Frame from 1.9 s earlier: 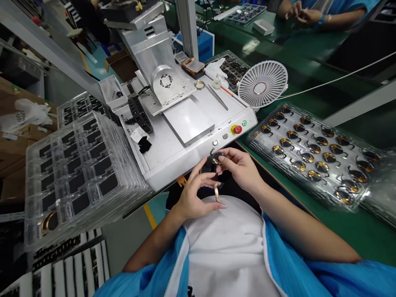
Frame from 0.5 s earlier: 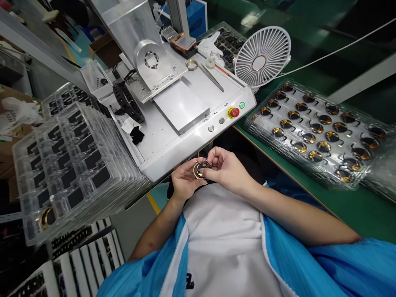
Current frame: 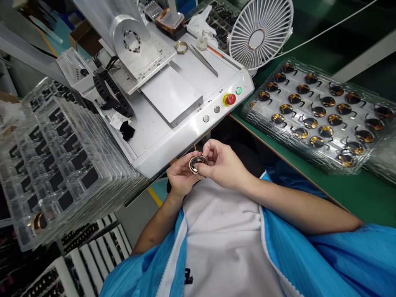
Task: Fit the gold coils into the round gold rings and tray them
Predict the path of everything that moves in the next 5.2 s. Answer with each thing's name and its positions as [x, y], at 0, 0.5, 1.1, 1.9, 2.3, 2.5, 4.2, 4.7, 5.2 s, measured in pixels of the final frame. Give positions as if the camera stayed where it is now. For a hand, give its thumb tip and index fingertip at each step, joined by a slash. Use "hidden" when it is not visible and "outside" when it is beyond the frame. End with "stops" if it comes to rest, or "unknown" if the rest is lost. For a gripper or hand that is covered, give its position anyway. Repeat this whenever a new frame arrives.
round gold ring: [196, 165] [197, 164] [197, 163] [190, 161] [189, 159] [189, 159] hidden hidden hidden
black and gold coil disc: [200, 163] [198, 163] [197, 162] [190, 161] [189, 159] [189, 159] hidden hidden hidden
round gold ring: [40, 222] [40, 222] [40, 222] [40, 222] [40, 222] [40, 222] [47, 221] [67, 185] [28, 163]
left hand: [205, 177]/[188, 157] [204, 177]/[188, 157] [204, 174]/[189, 158] [202, 170]/[172, 145] [201, 166]/[175, 144] [201, 166]/[176, 145] [47, 229]/[43, 221] [51, 210]/[55, 209] outside
right hand: [196, 168]/[206, 158] [192, 167]/[204, 156] [187, 168]/[203, 162] [186, 115]/[204, 120] [188, 163]/[200, 161] [191, 163]/[199, 161] unknown

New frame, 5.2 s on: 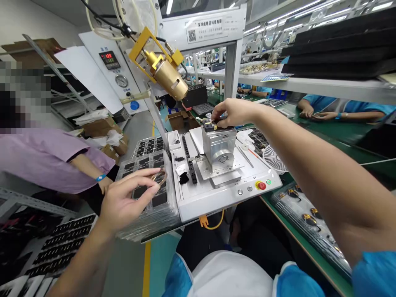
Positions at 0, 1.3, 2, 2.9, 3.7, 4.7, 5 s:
round gold ring: [217, 121] [262, 203] [246, 215] [236, 219] [235, 222] [242, 232] [239, 232]
black and gold coil disc: hidden hidden hidden [297, 190] [241, 203] [242, 202] [244, 205]
round gold ring: [159, 178] [216, 124] [210, 111] [210, 111] hidden hidden hidden
left hand: [157, 187]/[158, 188] [225, 162]/[223, 135] [248, 222]/[247, 208] [238, 224]/[235, 213] [235, 227]/[237, 205] [246, 250]/[242, 210] [241, 246]/[246, 213]
right hand: [218, 127]/[214, 123] [258, 203]/[266, 183] [242, 230]/[248, 204] [295, 191]/[291, 189] [246, 196]/[248, 200] [242, 198]/[240, 201] [239, 208]/[240, 205]

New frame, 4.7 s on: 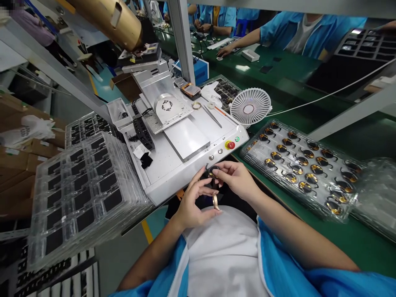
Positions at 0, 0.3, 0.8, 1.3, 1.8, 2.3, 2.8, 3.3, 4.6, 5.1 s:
round gold ring: [215, 201] [213, 200] [201, 189] [204, 194] [206, 194] [207, 194] [197, 187] [201, 190] hidden hidden
black and gold coil disc: [212, 172] [214, 174] [212, 185] [208, 191] [208, 193] [207, 194] [197, 187] [201, 190] hidden hidden
left hand: [221, 214]/[213, 180] [217, 209]/[217, 181] [204, 200]/[198, 180] [210, 207]/[199, 184] [211, 207]/[200, 184] [211, 205]/[201, 186] [199, 197]/[191, 176] [207, 199]/[189, 172] [213, 195]/[209, 179] [205, 205]/[203, 195]
right hand: [211, 170]/[210, 171] [209, 181]/[211, 175] [208, 187]/[215, 185] [205, 195]/[212, 185] [203, 195]/[211, 183] [200, 196]/[213, 195] [200, 144]/[213, 148] [206, 138]/[215, 142] [281, 177]/[288, 186] unknown

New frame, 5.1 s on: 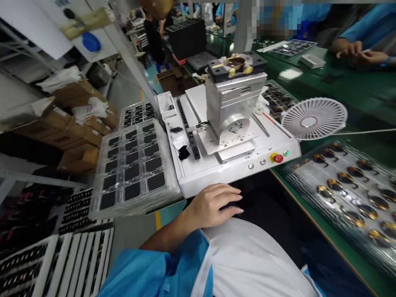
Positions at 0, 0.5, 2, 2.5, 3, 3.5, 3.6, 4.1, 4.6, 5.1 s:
round gold ring: [236, 61] [236, 61] [236, 61] [236, 61] [236, 61] [236, 61] [236, 61] [233, 46] [300, 142] [273, 175]
clear plastic tray with black pads: [130, 165] [130, 163] hidden [133, 118] stops
round gold ring: hidden hidden [149, 129] [149, 129] [147, 131] [165, 125] [172, 123] [211, 50] [245, 45] [263, 35]
left hand: [243, 213]/[243, 202] [164, 196]/[155, 168] unknown

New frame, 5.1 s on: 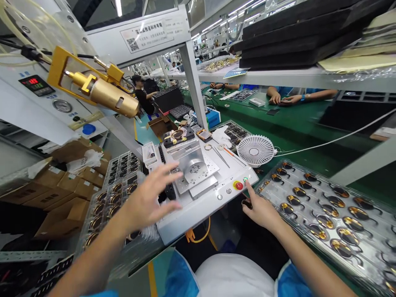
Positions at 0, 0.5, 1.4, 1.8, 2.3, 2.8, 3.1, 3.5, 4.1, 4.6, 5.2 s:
round gold ring: [246, 203] [233, 218] [226, 222] [230, 228] [223, 236] [210, 232] [224, 236] [224, 238] [216, 225] [214, 226] [215, 228]
black and gold coil disc: hidden hidden [276, 173] [262, 187] [226, 210] [211, 203] [219, 203] [223, 206] [224, 211] [217, 222] [218, 226]
left hand: [180, 204]/[183, 175] [232, 226]/[231, 208] [228, 230]/[224, 217] [233, 238]/[229, 216] [221, 246]/[224, 210] [211, 243]/[209, 206] [230, 249]/[217, 208] [232, 256]/[220, 212] [220, 238]/[214, 211] [219, 241]/[211, 214] [221, 243]/[211, 216]
right hand: [245, 203]/[244, 182] [232, 230]/[232, 202] [266, 175]/[269, 172] [261, 187]/[258, 183] [230, 211]/[229, 215] [216, 178]/[222, 176] [216, 202]/[219, 203] [220, 205]/[221, 206] [220, 215]/[225, 211] [211, 227]/[223, 220] [214, 228]/[222, 219]

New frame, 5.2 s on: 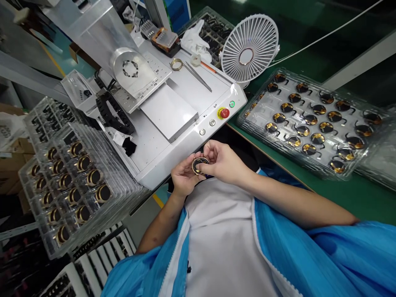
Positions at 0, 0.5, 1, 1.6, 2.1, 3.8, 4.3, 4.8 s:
round gold ring: [198, 167] [199, 166] [200, 166] [188, 161] [189, 159] hidden hidden hidden
black and gold coil disc: [202, 164] [201, 165] [200, 166] [187, 161] [189, 159] hidden hidden hidden
round gold ring: hidden hidden hidden hidden hidden [25, 171] [36, 162] outside
left hand: [206, 178]/[192, 156] [205, 178]/[192, 157] [206, 175]/[193, 159] [195, 168]/[179, 148] [200, 165]/[180, 146] [71, 184]/[62, 164] [53, 161]/[48, 156] outside
right hand: [197, 167]/[205, 156] [193, 169]/[205, 157] [190, 169]/[207, 165] [190, 109]/[201, 111] [183, 164]/[198, 160] unknown

